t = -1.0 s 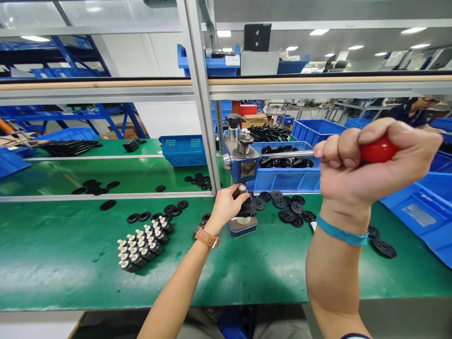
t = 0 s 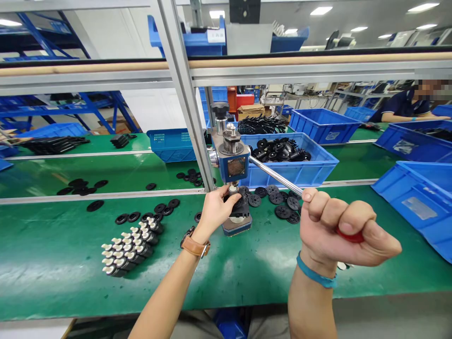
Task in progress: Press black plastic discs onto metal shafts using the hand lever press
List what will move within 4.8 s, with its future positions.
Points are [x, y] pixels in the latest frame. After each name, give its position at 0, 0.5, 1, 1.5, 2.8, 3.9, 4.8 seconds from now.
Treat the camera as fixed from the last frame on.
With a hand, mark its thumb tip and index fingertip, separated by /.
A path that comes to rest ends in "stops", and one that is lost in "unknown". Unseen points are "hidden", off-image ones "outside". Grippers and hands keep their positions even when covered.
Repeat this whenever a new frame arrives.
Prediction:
press lever with red knob: [298, 190] [319, 164] [309, 111] stops
metal shaft assembled with black discs: [235, 198] [222, 205] [222, 267] [262, 240] hidden hidden hidden
metal shaft with white tip: hidden hidden hidden hidden [116, 284] [132, 300] [221, 273]
left hand: [239, 194]/[239, 193] [223, 202]/[227, 201] [221, 261]/[228, 254] [221, 265]/[228, 262] [121, 275]/[120, 278] [114, 306]/[117, 308] [226, 279]/[226, 270]
right hand: [367, 221]/[351, 233] [389, 226]/[369, 180] [253, 274]/[244, 253] [264, 239]/[264, 230] [274, 269]/[272, 267] [146, 267]/[132, 253] [235, 287]/[231, 265]

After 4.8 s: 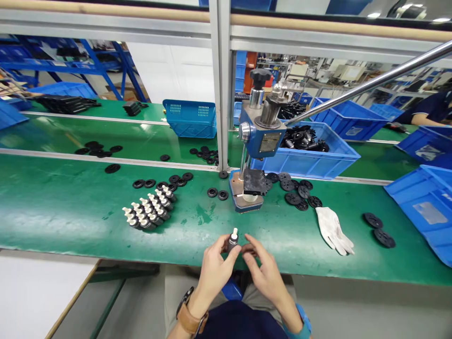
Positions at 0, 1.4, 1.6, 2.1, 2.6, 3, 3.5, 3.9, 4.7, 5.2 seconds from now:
metal shaft with white tip: [233, 241] [243, 266] [242, 265] [243, 255] [241, 259] [237, 258] [242, 258] [243, 258] [238, 264] [240, 273]
large black perforated disc: [292, 198] [292, 198] [292, 198] [292, 198] [293, 198] [291, 200] [257, 240] [251, 244] [248, 260] [248, 271]
left hand: [239, 246]/[238, 239] [246, 270]/[244, 267] [243, 267]/[243, 265] [246, 255]/[243, 261] [243, 246]/[248, 248] [239, 244]/[245, 253] [248, 249]/[248, 260] [247, 250]/[245, 262] [248, 266]/[240, 263] [242, 282]/[241, 277]
right hand: [246, 254]/[242, 236] [250, 268]/[244, 258] [249, 268]/[241, 257] [249, 258]/[244, 251] [290, 199]/[295, 194] [285, 201]/[290, 195] [264, 237]/[250, 227] [259, 247]/[244, 230] [255, 275]/[246, 239] [252, 299]/[241, 252]

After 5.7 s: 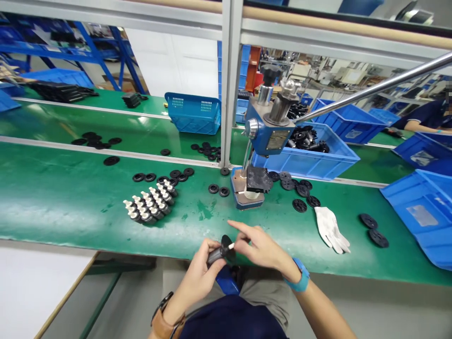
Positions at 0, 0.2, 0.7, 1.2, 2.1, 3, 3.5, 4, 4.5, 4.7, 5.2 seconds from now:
metal shaft with white tip: [218, 253] [209, 253] [212, 247] [233, 258] [240, 276] [239, 279] [241, 268] [243, 266] [236, 265] [238, 269] [240, 271]
large black perforated disc: [227, 248] [215, 246] [209, 248] [240, 258] [250, 274] [249, 275] [248, 265] [258, 263] [254, 259] [251, 265] [251, 266]
small black ring disc: [224, 192] [224, 192] [222, 199] [240, 259] [245, 275] [245, 278] [247, 267] [258, 266] [253, 264] [243, 267] [244, 271]
left hand: [224, 256]/[220, 250] [218, 253]/[216, 243] [217, 250]/[216, 242] [238, 259]/[242, 247] [243, 272]/[246, 276] [242, 274]/[250, 266] [242, 268]/[246, 267] [245, 267]/[249, 270] [243, 265]/[246, 264] [241, 266]/[244, 258] [243, 267]/[245, 263]
right hand: [230, 240]/[225, 220] [221, 201]/[222, 191] [220, 202]/[222, 191] [242, 274]/[232, 241] [251, 293]/[237, 254] [250, 297]/[237, 260] [267, 287]/[249, 236] [267, 254]/[241, 236] [256, 266]/[236, 235] [249, 303]/[243, 237] [240, 304]/[237, 248]

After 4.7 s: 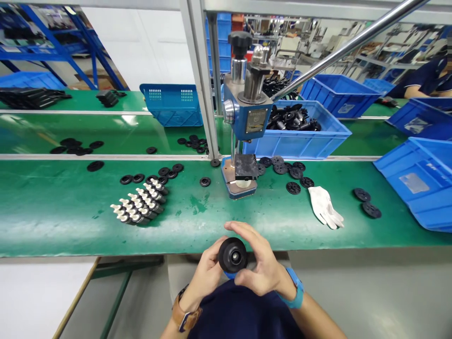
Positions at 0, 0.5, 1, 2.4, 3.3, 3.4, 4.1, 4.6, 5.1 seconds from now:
press lever with red knob: [350, 46] [350, 46] [350, 46] [350, 46] [350, 46] [350, 46] [350, 46] [350, 46] [372, 44]
metal shaft with white tip: [232, 257] [234, 259] [233, 261] [236, 259] [228, 239] [228, 222] [241, 154] [245, 154] [245, 153]
large black perforated disc: [232, 256] [232, 258] [232, 260] [234, 258] [244, 242] [244, 224] [247, 166] stops
small black ring disc: [235, 256] [236, 259] [235, 261] [239, 259] [253, 241] [254, 224] [249, 173] stops
left hand: [234, 255]/[239, 246] [236, 256]/[239, 251] [236, 257]/[237, 259] [239, 259]/[240, 258] [239, 241]/[236, 231] [238, 225]/[232, 217] [247, 158]/[247, 149] [252, 156]/[252, 149] [251, 154]/[251, 152]
right hand: [237, 291]/[229, 227] [231, 292]/[225, 239] [228, 294]/[224, 243] [232, 287]/[227, 245] [253, 257]/[248, 226] [257, 245]/[257, 215] [275, 226]/[272, 210] unknown

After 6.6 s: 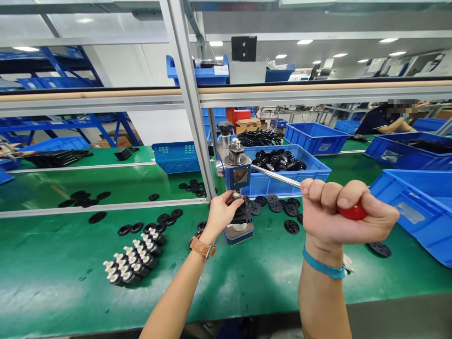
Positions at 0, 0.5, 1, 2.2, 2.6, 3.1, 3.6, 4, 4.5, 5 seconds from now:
press lever with red knob: [298, 186] [295, 197] [290, 138] stops
metal shaft with white tip: [236, 198] [237, 197] [229, 225] hidden hidden hidden hidden hidden hidden hidden
large black perforated disc: [239, 209] [241, 208] [236, 233] hidden hidden hidden hidden hidden hidden hidden
small black ring disc: [240, 214] [242, 212] [240, 235] hidden hidden hidden hidden hidden hidden hidden
metal shaft with white tip: hidden hidden hidden hidden [129, 281] [135, 289] [134, 288] [132, 280] [221, 291] [230, 283]
left hand: [243, 199]/[243, 196] [243, 199]/[243, 197] [225, 217]/[232, 216] [190, 268]/[195, 264] [128, 276]/[128, 273] [140, 290]/[142, 295] [141, 284]/[141, 286] [140, 278]/[137, 284] [217, 276]/[215, 284] [236, 289]/[236, 281]
right hand: [370, 183]/[351, 204] [350, 214]/[337, 228] [310, 234]/[305, 203] [309, 143]/[292, 153] [284, 240]/[281, 238] [272, 279]/[269, 277] [262, 284]/[259, 284] [263, 286]/[259, 286] [222, 306]/[221, 272] [234, 308]/[234, 269]

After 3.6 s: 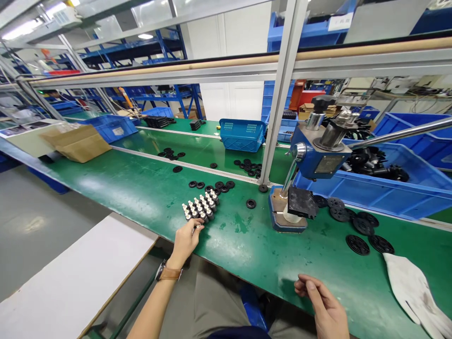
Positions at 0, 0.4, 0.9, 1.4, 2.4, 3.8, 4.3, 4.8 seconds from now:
metal shaft with white tip: [197, 226] [197, 220] [266, 264] [274, 262] [278, 285] [285, 275] [275, 273] [273, 280]
large black perforated disc: [357, 245] [357, 245] [357, 245] [357, 245] [357, 245] [357, 245] [349, 248] [336, 266]
left hand: [201, 226]/[201, 227] [202, 221]/[199, 224] [267, 250]/[262, 255] [280, 270]/[279, 263] [283, 290]/[277, 287] [287, 265]/[286, 272] [279, 261]/[283, 272] [282, 270]/[275, 277]
right hand: [307, 280]/[299, 277] [309, 283]/[299, 280] [263, 275]/[266, 249] [275, 284]/[278, 252] [289, 290]/[281, 280] [308, 263]/[301, 251] [344, 249]/[348, 246] [326, 263]/[333, 262]

